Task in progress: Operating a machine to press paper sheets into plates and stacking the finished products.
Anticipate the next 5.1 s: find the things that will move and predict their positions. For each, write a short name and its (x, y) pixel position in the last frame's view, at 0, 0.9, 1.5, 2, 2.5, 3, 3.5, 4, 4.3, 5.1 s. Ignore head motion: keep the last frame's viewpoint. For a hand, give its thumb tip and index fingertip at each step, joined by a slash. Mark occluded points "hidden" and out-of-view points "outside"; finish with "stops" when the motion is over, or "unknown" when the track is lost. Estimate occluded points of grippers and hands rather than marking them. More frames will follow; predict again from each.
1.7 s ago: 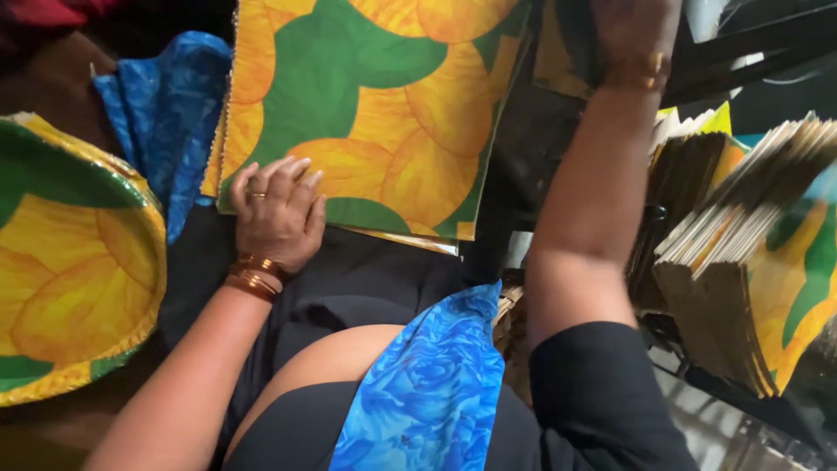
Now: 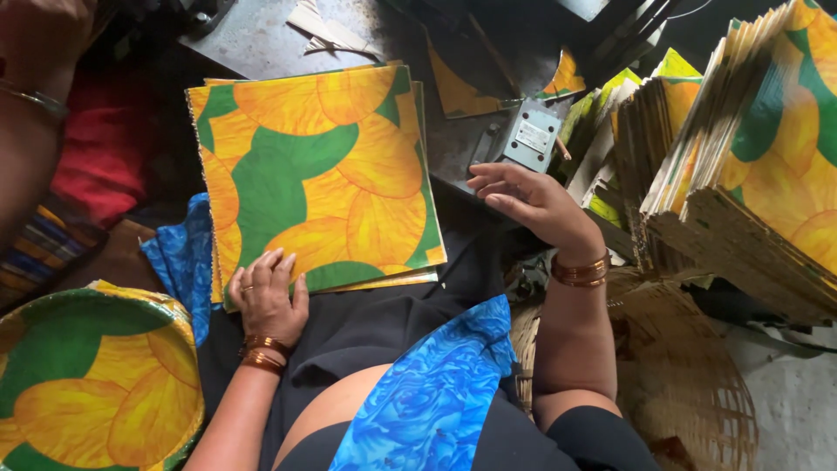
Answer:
left hand: (302, 278)/(292, 258) (302, 279)/(292, 259) (301, 277)/(291, 258) (299, 277)/(288, 256) (295, 276)/(286, 256) (297, 276)/(288, 255) (298, 271)/(284, 248) (303, 270)/(287, 247) (301, 269)/(286, 247) (450, 36)/(446, 47)
right hand: (491, 199)/(474, 169) (492, 199)/(476, 167) (494, 186)/(483, 155) (530, 124)/(533, 114) (461, 189)/(460, 183) (379, 271)/(369, 263) (362, 298)/(351, 284) (364, 306)/(352, 295) (423, 236)/(412, 227) (558, 93)/(559, 92)

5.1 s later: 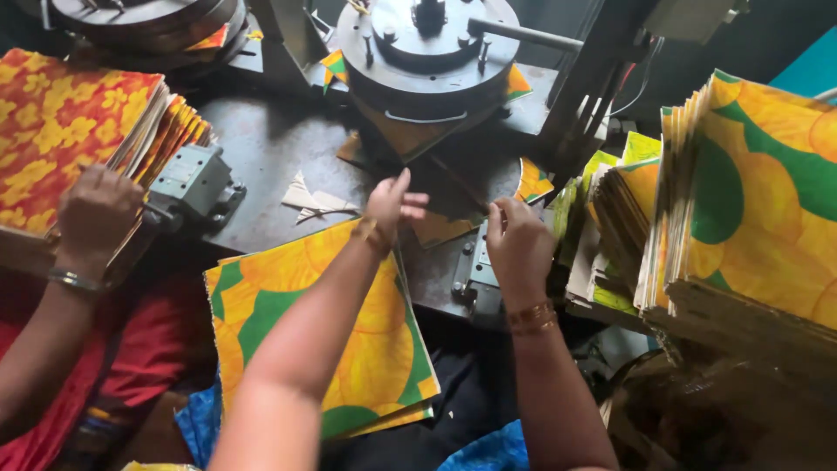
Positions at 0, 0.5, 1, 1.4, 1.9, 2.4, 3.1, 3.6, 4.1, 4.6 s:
yellow-green paper sheet pressed into a plate with an oval green leaf: (418, 128) (418, 128) (418, 128) (441, 108) (438, 101) (436, 138) outside outside outside outside
yellow-green paper sheet pressed into a plate with a forked green leaf: (343, 334) (343, 334) (343, 334) (343, 334) (343, 334) (343, 334) (343, 334) (343, 334) (315, 329) (313, 345)
curved yellow-green paper offcut: (403, 141) (373, 190) (318, 204) stops
left hand: (404, 175)/(408, 181) (366, 203)/(369, 208) (363, 188)/(360, 177) (447, 141)/(445, 123) (437, 148)/(432, 119) (431, 204)/(440, 187) outside outside (271, 424)/(248, 417) (250, 441)/(250, 440)
right hand: (491, 206)/(495, 204) (501, 215)/(503, 211) (503, 219)/(505, 214) (505, 219)/(507, 211) (505, 267)/(506, 263) (512, 344)/(513, 337) (425, 379)/(416, 380) (401, 387)/(397, 383) (433, 362)/(434, 336) (449, 352)/(447, 328)

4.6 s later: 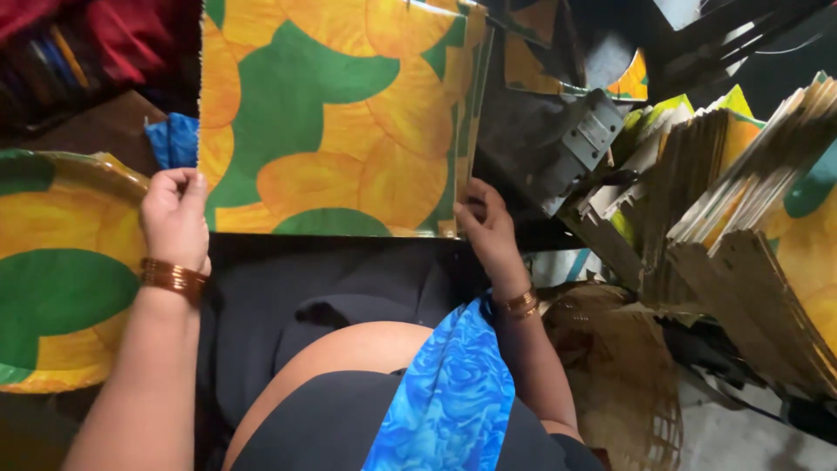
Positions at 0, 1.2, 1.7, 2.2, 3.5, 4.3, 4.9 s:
yellow-green paper sheet pressed into a plate with a forked green leaf: (333, 115) outside outside hidden outside stops
left hand: (199, 177)/(199, 176) (310, 188)/(303, 173) (309, 188)/(302, 175) (314, 191)/(309, 180) (321, 184)/(317, 166) stops
right hand: (457, 207)/(463, 185) outside outside unknown

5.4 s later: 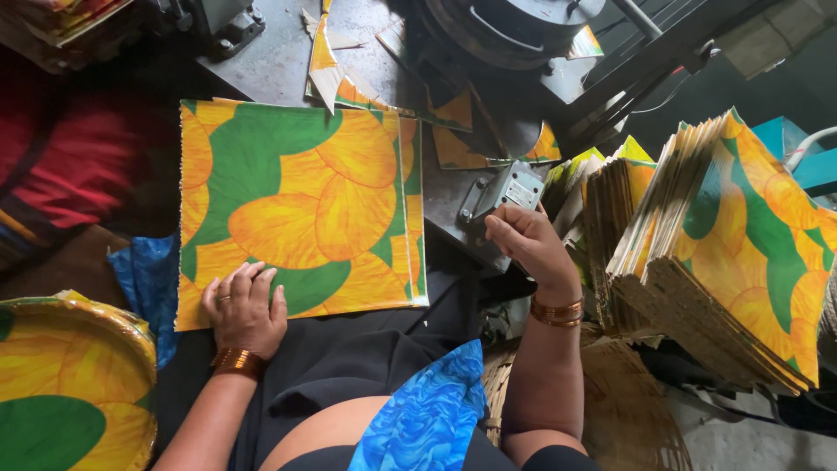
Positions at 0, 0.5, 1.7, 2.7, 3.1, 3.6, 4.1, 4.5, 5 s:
black valve lever: (540, 222) (542, 227) (539, 241) stops
left hand: (278, 289)/(271, 273) (278, 288)/(272, 271) (272, 280)/(265, 261) (272, 278)/(264, 260) (272, 279)/(264, 261) (266, 282)/(258, 263) (258, 282)/(251, 262) stops
right hand: (491, 219)/(491, 239) (493, 220)/(492, 239) (500, 249)/(508, 261) (499, 253)/(506, 265) (496, 253)/(504, 265) (494, 256)/(502, 270) (496, 262)/(503, 275) (496, 265)/(501, 281) (489, 266)/(496, 281)

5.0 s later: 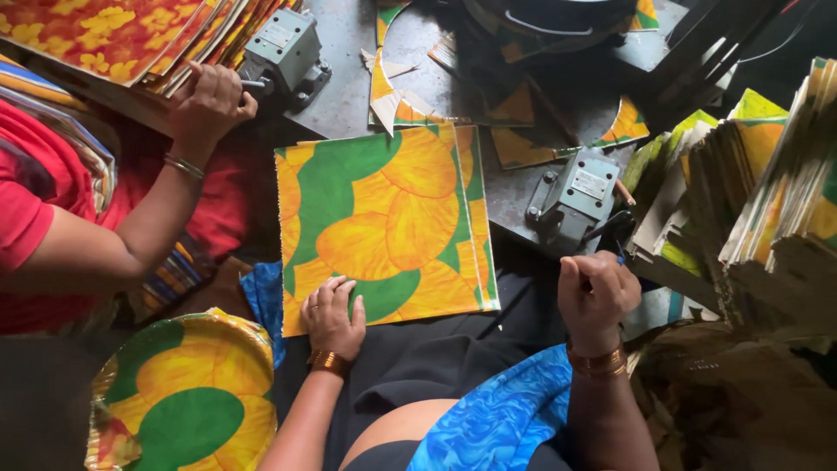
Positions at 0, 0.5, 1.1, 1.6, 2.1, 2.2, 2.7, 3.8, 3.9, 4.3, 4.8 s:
yellow-green paper sheet pressed into a plate with a forked green leaf: (543, 50) (543, 50) (543, 50) (543, 50) (543, 50) (543, 50) (543, 50) (543, 50) (543, 50) (543, 50) (553, 22)
curved yellow-green paper offcut: hidden hidden hidden hidden hidden hidden (514, 47) (445, 95) (400, 111) (388, 98) (388, 98)
left hand: (359, 299)/(351, 283) (359, 298)/(352, 283) (360, 299)/(352, 283) (361, 298)/(352, 282) (360, 297)/(351, 283) (360, 297)/(352, 282) (370, 281)/(364, 266) (432, 103)/(433, 103) (385, 98)/(376, 90) (536, 96)/(557, 60) (532, 54)/(534, 46)
right hand: (561, 253)/(572, 267) (559, 253)/(572, 267) (572, 252)/(585, 266) (569, 252)/(581, 266) (605, 229)/(615, 244) (619, 217)/(628, 233) (609, 150)/(616, 138) (626, 163)/(631, 146) (625, 164)/(631, 148) (632, 164)/(638, 143) (639, 160)/(643, 142)

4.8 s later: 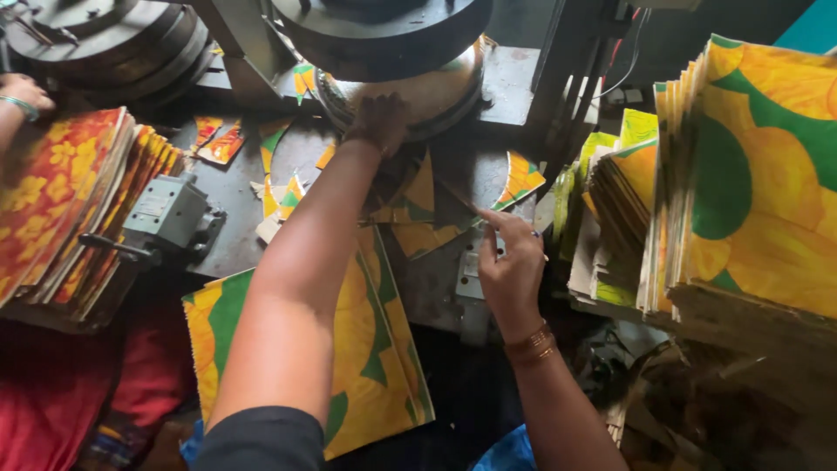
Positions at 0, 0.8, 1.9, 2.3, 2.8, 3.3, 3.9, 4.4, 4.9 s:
yellow-green paper sheet pressed into a plate with a forked green leaf: (405, 94) (216, 436) outside outside stops
square yellow-green printed paper sheet: (327, 347) (327, 347) (327, 347) (293, 337) (285, 362) (279, 304) hidden hidden hidden
left hand: (396, 128)/(398, 119) outside outside outside outside outside (277, 457)/(269, 442) (272, 456)/(266, 443) (271, 454)/(264, 442)
right hand: (488, 229)/(483, 212) (412, 320)/(404, 308) (366, 396)/(374, 373) (374, 403)/(375, 382) (380, 410)/(384, 394) (367, 399)/(362, 377) (387, 186)/(381, 183) unknown

